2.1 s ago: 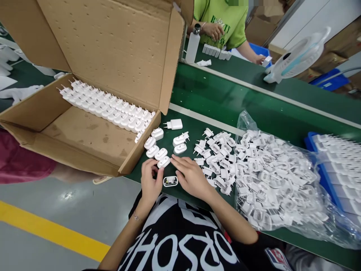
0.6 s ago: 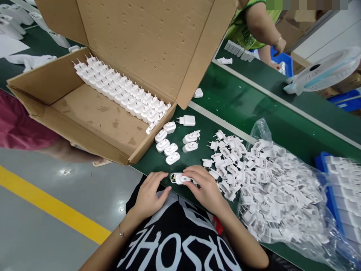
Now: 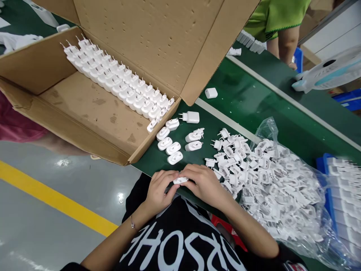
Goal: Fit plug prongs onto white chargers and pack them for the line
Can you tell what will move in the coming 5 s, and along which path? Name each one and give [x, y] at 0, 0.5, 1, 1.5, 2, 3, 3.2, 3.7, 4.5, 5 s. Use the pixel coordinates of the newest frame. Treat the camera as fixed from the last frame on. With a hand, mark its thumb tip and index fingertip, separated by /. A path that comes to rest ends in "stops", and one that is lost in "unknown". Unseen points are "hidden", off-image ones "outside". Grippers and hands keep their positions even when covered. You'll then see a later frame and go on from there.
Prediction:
white charger body: [180, 181] [179, 166] [181, 155] stops
white charger body: [211, 93] [211, 93] [253, 110] [185, 178] [183, 178] [180, 179] [180, 180] [180, 179] [176, 172] [177, 156]
white charger body: hidden hidden hidden hidden hidden hidden hidden [207, 87] [207, 87] [226, 97]
white plug prong cap: [181, 180] [181, 164] [181, 154] stops
white plug prong cap: hidden hidden hidden [201, 177] [197, 171] [189, 176] [181, 179] [180, 178] [177, 171] [178, 156]
left hand: [176, 183]/[179, 176] [171, 170]/[171, 164] [171, 175]/[172, 175] [177, 180]/[182, 171] [178, 180]/[179, 168] [178, 182]/[179, 175] [178, 183]/[179, 175] [178, 182]/[179, 174] [172, 177]/[175, 171] [168, 171]/[168, 171]
right hand: [181, 180]/[179, 178] [222, 123]/[220, 112] [234, 121]/[232, 111] [193, 183]/[208, 174] [205, 174]/[203, 174] [194, 178]/[191, 175] [186, 180]/[180, 178] [185, 180]/[179, 179] [208, 157]/[206, 145] [226, 103]/[225, 99]

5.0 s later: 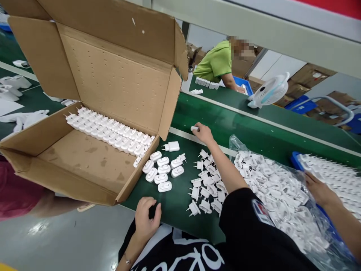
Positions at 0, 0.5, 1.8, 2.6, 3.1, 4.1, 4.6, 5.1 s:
white charger body: [161, 178] [161, 178] [161, 178] [161, 178] [161, 178] [162, 188] [93, 166] [119, 151]
white charger body: [165, 187] [165, 187] [165, 187] [165, 187] [165, 187] [162, 193] [100, 175] [120, 155]
white charger body: [195, 129] [176, 209] [168, 230] [168, 214] [169, 212] [163, 205] [101, 184] [122, 159]
white plug prong cap: [161, 178] [161, 178] [161, 178] [161, 178] [161, 178] [162, 187] hidden hidden
white plug prong cap: hidden [205, 205] [171, 218] [170, 211] [170, 210] [162, 204] hidden hidden
left hand: [157, 204]/[157, 204] [172, 212]/[176, 204] [168, 227]/[172, 216] [168, 216]/[165, 198] [167, 216]/[169, 212] [159, 204]/[156, 181] [118, 185]/[90, 162] [128, 165]/[118, 153]
right hand: [197, 132]/[196, 129] [199, 203]/[196, 197] [175, 228]/[169, 208] [174, 212]/[168, 211] [174, 211]/[172, 210] [168, 211]/[165, 178] [151, 230]/[148, 192] [174, 211]/[171, 189]

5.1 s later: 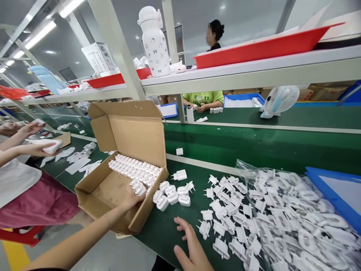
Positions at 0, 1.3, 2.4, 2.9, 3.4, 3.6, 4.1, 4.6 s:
white charger body: [179, 151] [179, 151] [208, 158] [193, 179] stops
white charger body: hidden hidden [176, 150] [176, 150] [184, 153] [187, 189] [182, 220] [182, 220]
white charger with prongs: [180, 175] [180, 175] [180, 175] [180, 175] [180, 175] [180, 175] [180, 173] [120, 201]
pair of white chargers: [184, 196] [184, 196] [120, 182] [124, 180] stops
left hand: [144, 196]/[137, 186] [150, 227]/[152, 215] [128, 184]/[118, 183] [118, 186]/[118, 181] unknown
right hand: [176, 244]/[176, 218] [196, 197]/[186, 182] [211, 161]/[206, 154] [192, 185]/[189, 171] [187, 156]/[185, 152] [189, 191]/[187, 186] [183, 179]/[178, 170] [171, 210]/[168, 189]

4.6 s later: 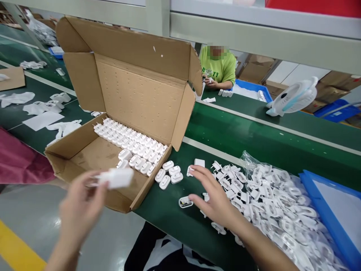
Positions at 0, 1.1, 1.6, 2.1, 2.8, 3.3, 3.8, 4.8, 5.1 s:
white charger body: [199, 163] [199, 163] [198, 183] [196, 189] stops
white charger body: [186, 202] [186, 202] [186, 202] [186, 204] [182, 205] [180, 206] [181, 205] [112, 146] [112, 146]
white charger body: hidden hidden hidden [186, 139] [186, 139] [186, 139] [186, 139] [202, 173] [196, 176]
white plug prong cap: [190, 171] [190, 171] [190, 171] [191, 168] [184, 204] [183, 206] [182, 205] hidden hidden
left hand: [111, 180]/[105, 170] [124, 164]/[121, 165] [182, 210]/[182, 193] [182, 209]/[185, 202] [181, 209]/[185, 202] [181, 209]/[185, 202] [182, 211]/[186, 205] [106, 149]/[109, 143] unknown
right hand: [188, 197]/[186, 175] [212, 181]/[209, 170] [197, 188]/[199, 181] [192, 172]/[191, 164] [189, 206]/[183, 207] [188, 206]/[184, 209] [189, 210]/[187, 213] [198, 174]/[203, 171] [211, 171]/[211, 168]

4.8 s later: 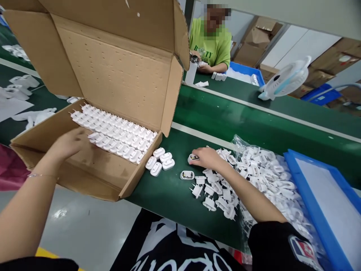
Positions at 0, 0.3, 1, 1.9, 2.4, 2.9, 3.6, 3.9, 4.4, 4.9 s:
white charger body: [193, 158] [187, 162] [195, 159] [194, 159] [198, 157] [202, 154] [198, 158] [198, 159] [198, 159] [151, 183]
white plug prong cap: hidden hidden [212, 153] [199, 155] [201, 156] [207, 150] [199, 156] [199, 156] [199, 158] [151, 182]
right hand: [190, 160]/[195, 157] [202, 156]/[202, 153] [213, 147]/[209, 151] [201, 155]/[200, 155] [203, 157]/[200, 157] [206, 153]/[205, 147] [201, 158]/[199, 157] [202, 159]/[201, 158] [205, 161]/[198, 157] [199, 128]/[199, 118]

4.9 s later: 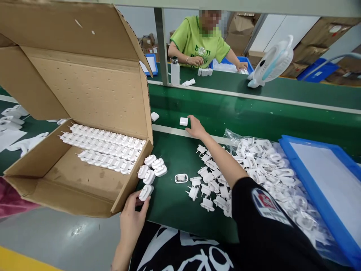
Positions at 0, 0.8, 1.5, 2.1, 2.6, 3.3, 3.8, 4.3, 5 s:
white charger body: [184, 121] [188, 154] [191, 148] [199, 151] [180, 155] outside outside [27, 240] [162, 196]
white charger body: [155, 116] [155, 116] [155, 116] [155, 116] [155, 116] [197, 130] [192, 136] [186, 147] [187, 139]
white plug prong cap: hidden [200, 149] [198, 141] [216, 127] [191, 153] hidden hidden [191, 155] [191, 155]
left hand: [146, 198]/[144, 194] [186, 160]/[185, 155] [189, 153]/[188, 151] [195, 155]/[198, 149] [178, 160]/[179, 151] [5, 161]/[14, 155] outside [25, 244]/[49, 208] [163, 202]/[159, 197]
right hand: [189, 129]/[187, 119] [205, 149]/[196, 145] [198, 142]/[194, 139] [217, 127]/[218, 127] [189, 155]/[190, 152] [193, 129]/[188, 120] unknown

